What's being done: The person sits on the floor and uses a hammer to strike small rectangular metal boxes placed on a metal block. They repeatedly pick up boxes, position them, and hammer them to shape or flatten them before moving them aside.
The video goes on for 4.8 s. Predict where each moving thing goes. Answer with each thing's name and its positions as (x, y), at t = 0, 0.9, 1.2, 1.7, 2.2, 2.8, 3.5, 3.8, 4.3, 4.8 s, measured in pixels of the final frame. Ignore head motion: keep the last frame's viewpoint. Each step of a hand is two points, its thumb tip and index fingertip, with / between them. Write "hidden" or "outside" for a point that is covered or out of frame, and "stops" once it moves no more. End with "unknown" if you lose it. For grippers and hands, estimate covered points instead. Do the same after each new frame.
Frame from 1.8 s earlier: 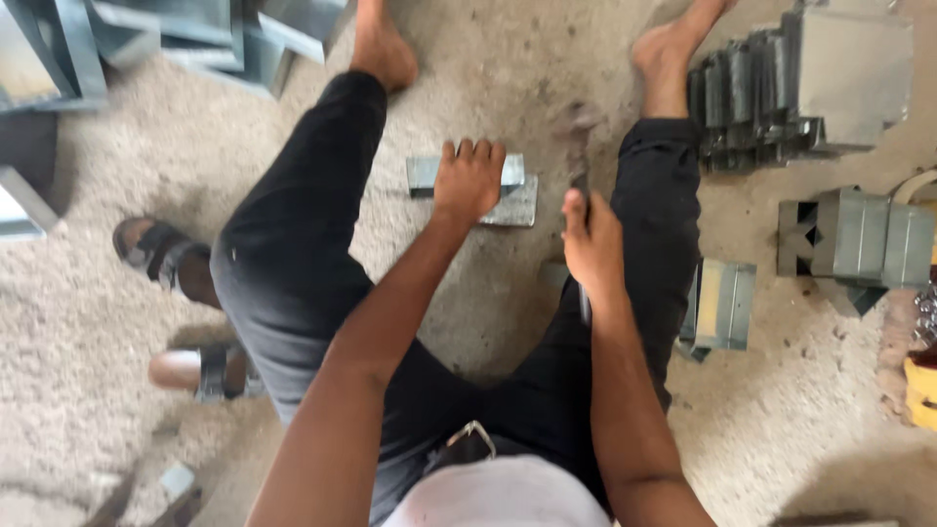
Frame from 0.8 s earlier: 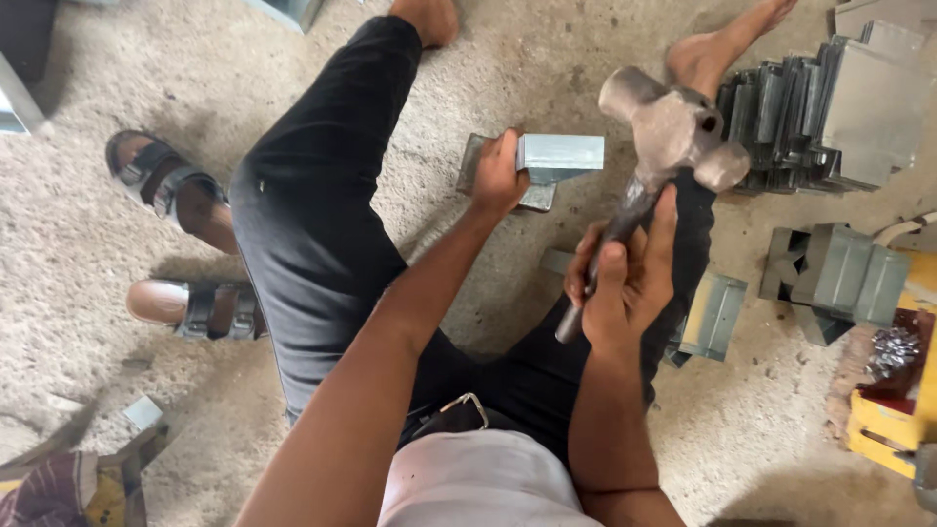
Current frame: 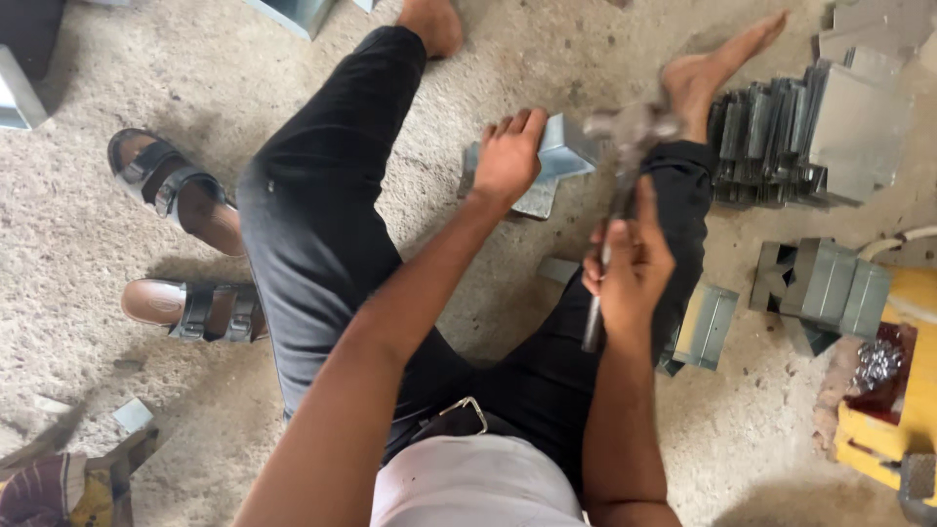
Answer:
ball-peen hammer: (621, 198) (603, 181) (629, 196) (576, 166) (586, 178) (586, 182) (568, 181) (592, 189) (583, 218) (600, 216)
rectangular sheet-metal box: (550, 149) (510, 158) (568, 145) (564, 130) (554, 134) (551, 131) (550, 130) (537, 142) (492, 166) (511, 161)
left hand: (526, 149)/(538, 124) (524, 144)/(528, 138) (526, 151)/(530, 128) (522, 150)/(522, 122) (521, 151)/(522, 127) (519, 148)/(519, 121) (511, 150)/(512, 119) (503, 157)/(505, 123) (468, 151)/(464, 114) (510, 142)/(500, 101)
right hand: (618, 221)/(645, 179) (597, 199)/(611, 168) (617, 231)/(652, 188) (574, 198)/(589, 151) (577, 210)/(596, 165) (579, 215)/(597, 170) (569, 214)/(585, 171) (585, 217)/(605, 175) (575, 221)/(591, 193) (582, 228)/(611, 196)

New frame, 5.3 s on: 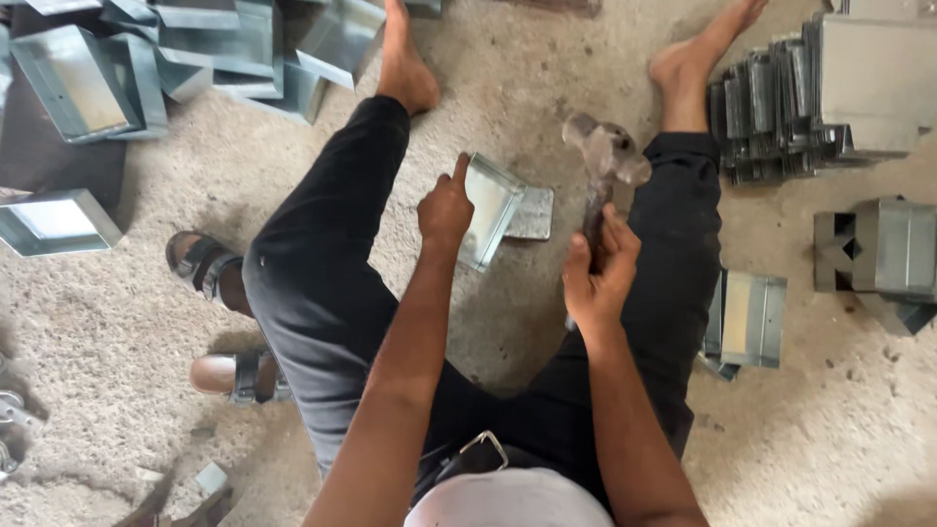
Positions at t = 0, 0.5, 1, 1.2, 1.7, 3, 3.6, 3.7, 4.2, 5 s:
ball-peen hammer: (596, 205) (566, 226) (577, 224) (629, 229) (505, 225) (549, 217) (553, 214) (555, 221) (548, 249) (579, 239)
rectangular sheet-metal box: (485, 211) (486, 205) (517, 147) (522, 184) (525, 170) (514, 171) (485, 193) (488, 192) (483, 216) hidden
left hand: (455, 198)/(463, 155) (474, 174)/(470, 140) (487, 168)/(487, 165) (473, 177)/(485, 182) (473, 168)/(487, 181) (502, 154)/(503, 178) (525, 160)/(504, 178) (525, 160)/(504, 177) (467, 188)/(452, 167) (233, 108)/(247, 76)
right hand: (576, 244)/(602, 216) (554, 227)/(570, 204) (555, 240)/(592, 209) (599, 276)/(654, 251) (518, 262)/(528, 224) (549, 245)/(576, 206) (554, 239)/(574, 207) (555, 239)/(574, 208) (537, 255)/(551, 227) (623, 269)/(623, 247)

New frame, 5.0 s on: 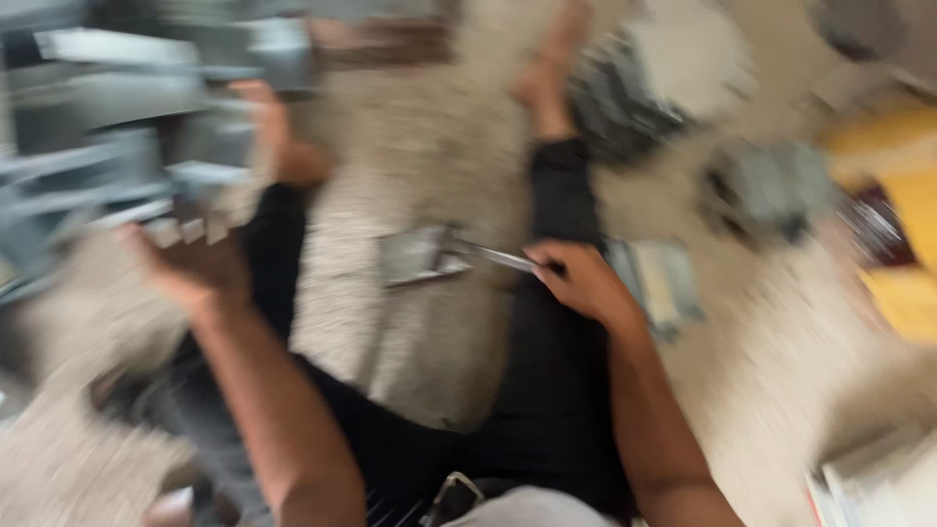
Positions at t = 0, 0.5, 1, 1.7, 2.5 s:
ball-peen hammer: (490, 255) (478, 256) (478, 256) (478, 256) (429, 230)
rectangular sheet-metal box: (659, 284) (636, 284) (618, 254) (384, 252) (401, 259)
left hand: (121, 238)/(129, 204) (229, 227)/(251, 212) (303, 207)/(320, 197) (356, 246)/(349, 230) (385, 237)/(393, 217)
right hand: (539, 268)/(531, 249) (592, 296)/(615, 275) (620, 240)/(621, 242) (482, 242)/(490, 207) (442, 255)/(438, 218)

